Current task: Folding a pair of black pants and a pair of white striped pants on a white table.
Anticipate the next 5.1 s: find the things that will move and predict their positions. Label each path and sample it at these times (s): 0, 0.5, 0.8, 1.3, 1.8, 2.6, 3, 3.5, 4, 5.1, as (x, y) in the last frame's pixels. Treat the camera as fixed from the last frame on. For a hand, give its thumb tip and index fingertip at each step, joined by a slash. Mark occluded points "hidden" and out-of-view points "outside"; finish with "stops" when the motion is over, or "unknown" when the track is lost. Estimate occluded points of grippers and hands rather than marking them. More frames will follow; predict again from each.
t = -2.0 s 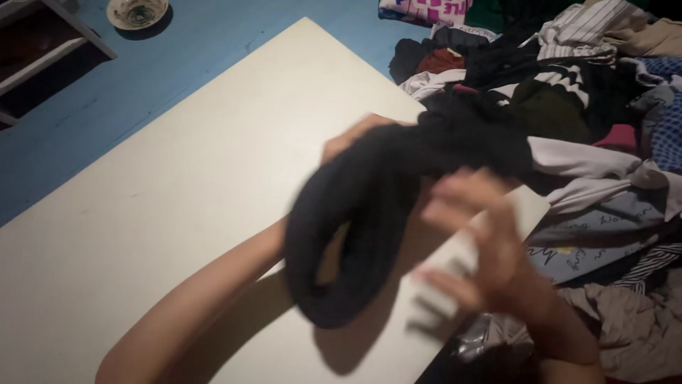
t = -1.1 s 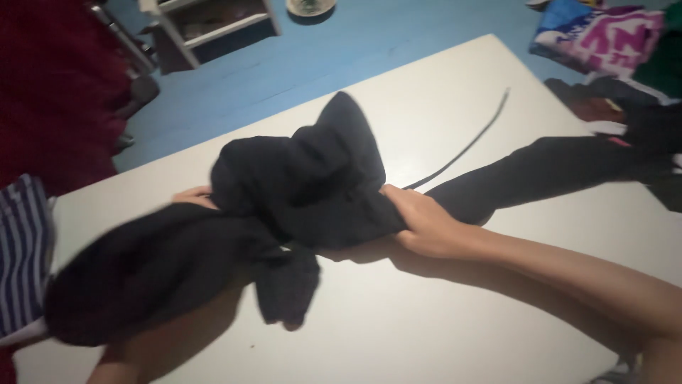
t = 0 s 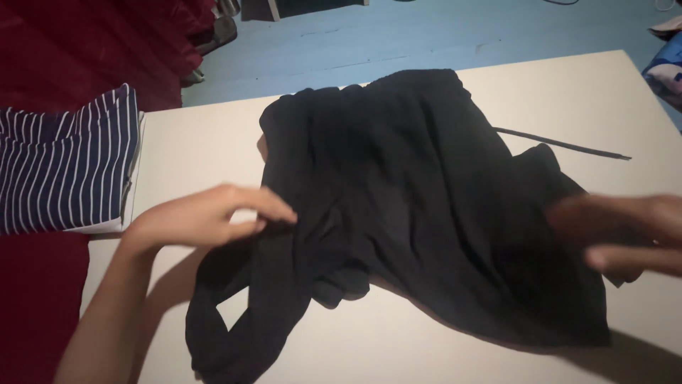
black drawstring pants: (400, 203) (391, 206) (392, 201) (412, 231) (432, 291) (417, 274) (435, 221) (446, 195) (446, 267) (314, 55)
left hand: (261, 231)/(292, 219) (286, 98)/(296, 111) (283, 113)/(277, 37) (278, 217)/(277, 206) (245, 335)/(245, 330) (388, 248)/(381, 221) (366, 325)/(363, 308) (348, 186)/(349, 177) (348, 357)/(340, 319) (253, 66)/(251, 57)
right hand: (606, 226)/(587, 197) (433, 92)/(460, 70) (465, 82)/(464, 70) (525, 217)/(508, 200) (645, 319)/(616, 309) (475, 273)/(449, 266) (532, 151)/(541, 131) (579, 161)/(579, 129) (617, 206)/(586, 169) (409, 45)/(399, 15)

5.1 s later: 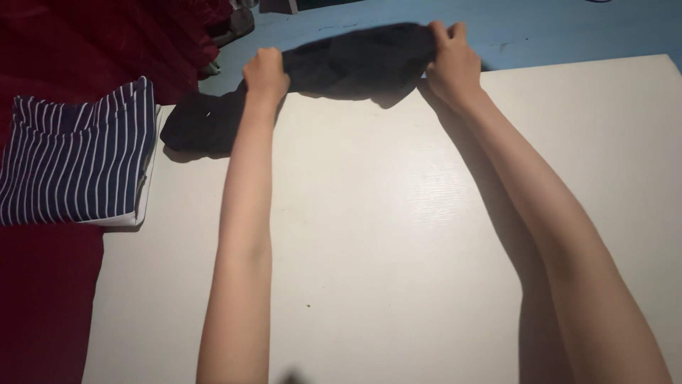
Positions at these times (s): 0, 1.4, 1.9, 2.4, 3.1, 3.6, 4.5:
black drawstring pants: (341, 66) (450, 122) (489, 212) (527, 225) (505, 220) (498, 209) (422, 223)
left hand: (278, 75)/(278, 66) (295, 141)/(300, 136) (428, 311)/(424, 306) (488, 347)/(510, 326) (373, 117)/(336, 120) (337, 64)/(329, 62) (28, 107)/(28, 90)
right hand: (439, 57)/(430, 28) (638, 121)/(624, 87) unknown

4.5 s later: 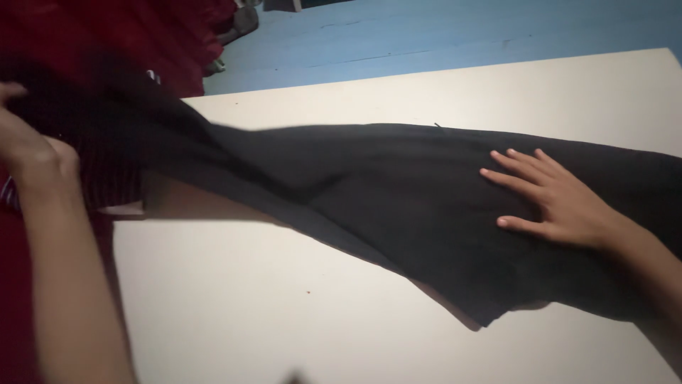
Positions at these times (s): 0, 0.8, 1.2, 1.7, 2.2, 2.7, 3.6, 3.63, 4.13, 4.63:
black drawstring pants: (405, 197) (348, 199) (349, 204) (351, 204) (339, 207) (333, 208) (338, 209) (338, 209) (339, 208) (344, 204)
left hand: (15, 93)/(15, 76) (53, 142)/(28, 114) (110, 112)/(76, 92) (112, 75)/(103, 71) (32, 150)/(24, 141) outside (52, 170)/(43, 143) (53, 168)/(47, 146) (126, 175)/(111, 167) (330, 320)/(323, 267)
right hand: (499, 223)/(483, 170) (478, 292)/(474, 264) (451, 305)/(451, 272) (461, 295)/(464, 279) (445, 255)/(440, 242) (445, 170)/(444, 151) (415, 279)/(416, 253) (415, 288)/(415, 261) (386, 263)/(392, 247) (356, 150)/(354, 134)

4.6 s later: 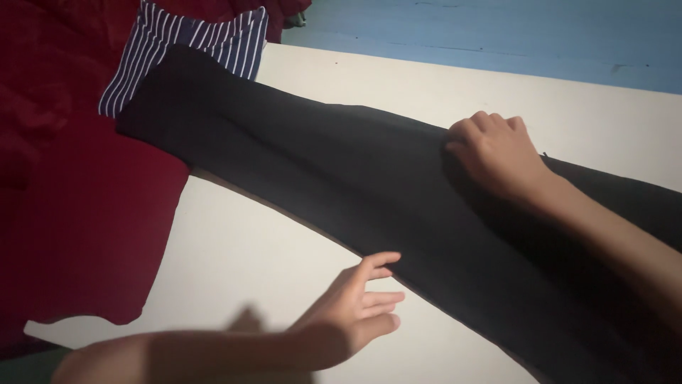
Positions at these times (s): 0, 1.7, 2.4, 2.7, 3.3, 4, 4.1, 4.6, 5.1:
black drawstring pants: (421, 203) (503, 282) (523, 118) (518, 89) (461, 29) (412, 40) (420, 29) (453, 34) (517, 42)
left hand: (402, 319)/(395, 262) outside/(496, 383) (415, 109)/(434, 95) (385, 44)/(380, 25) outside (346, 17)/(338, 17) (349, 0)/(352, 14) unknown
right hand: (454, 151)/(457, 134) outside/(674, 305) (559, 118)/(553, 106) (523, 38)/(522, 32) outside (480, 17)/(485, 10) outside unknown

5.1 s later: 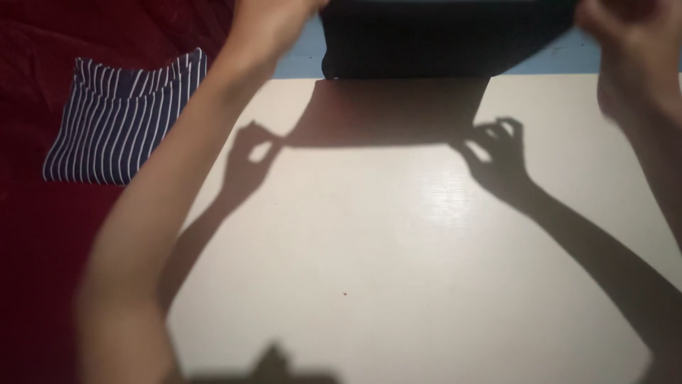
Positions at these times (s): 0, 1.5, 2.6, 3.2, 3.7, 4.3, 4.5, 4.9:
black drawstring pants: (421, 41) (436, 228) (429, 202) (427, 201) (425, 203) (428, 232) (431, 226) (441, 224)
left hand: (312, 0)/outside (340, 357)/(333, 357) (372, 67)/(361, 53) (391, 91)/(358, 57) (378, 234)/(358, 175) (353, 366)/(344, 286) (360, 379)/(362, 330) (349, 335)/(343, 320)
right hand: (580, 13)/(580, 2) outside (452, 88)/(455, 50) (471, 119)/(520, 67) (491, 280)/(490, 220) outside/(520, 377) outside/(491, 379) (563, 373)/(560, 348)

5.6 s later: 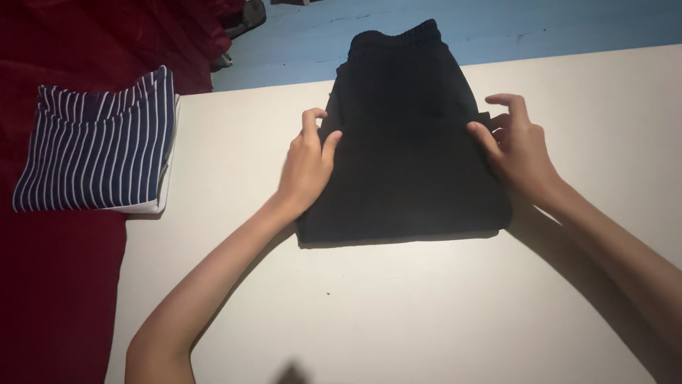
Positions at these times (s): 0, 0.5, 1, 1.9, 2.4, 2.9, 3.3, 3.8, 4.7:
black drawstring pants: (403, 149) (401, 145) (428, 187) (417, 155) (411, 152) (415, 162) (385, 191) (97, 237) (23, 282)
left hand: (336, 132)/(322, 117) (333, 240)/(331, 204) (319, 229)/(319, 215) (313, 114)/(292, 107) (332, 184)/(317, 168) (368, 174)/(352, 163) (325, 213)/(327, 197) (87, 336)/(59, 293) (24, 348)/(19, 338)
right hand: (472, 128)/(494, 102) (474, 243)/(474, 209) (605, 233)/(615, 209) (516, 96)/(523, 82) (467, 165)/(473, 119) (476, 163)/(498, 149) (453, 156)/(454, 167) (160, 157)/(186, 111) (20, 197)/(66, 177)

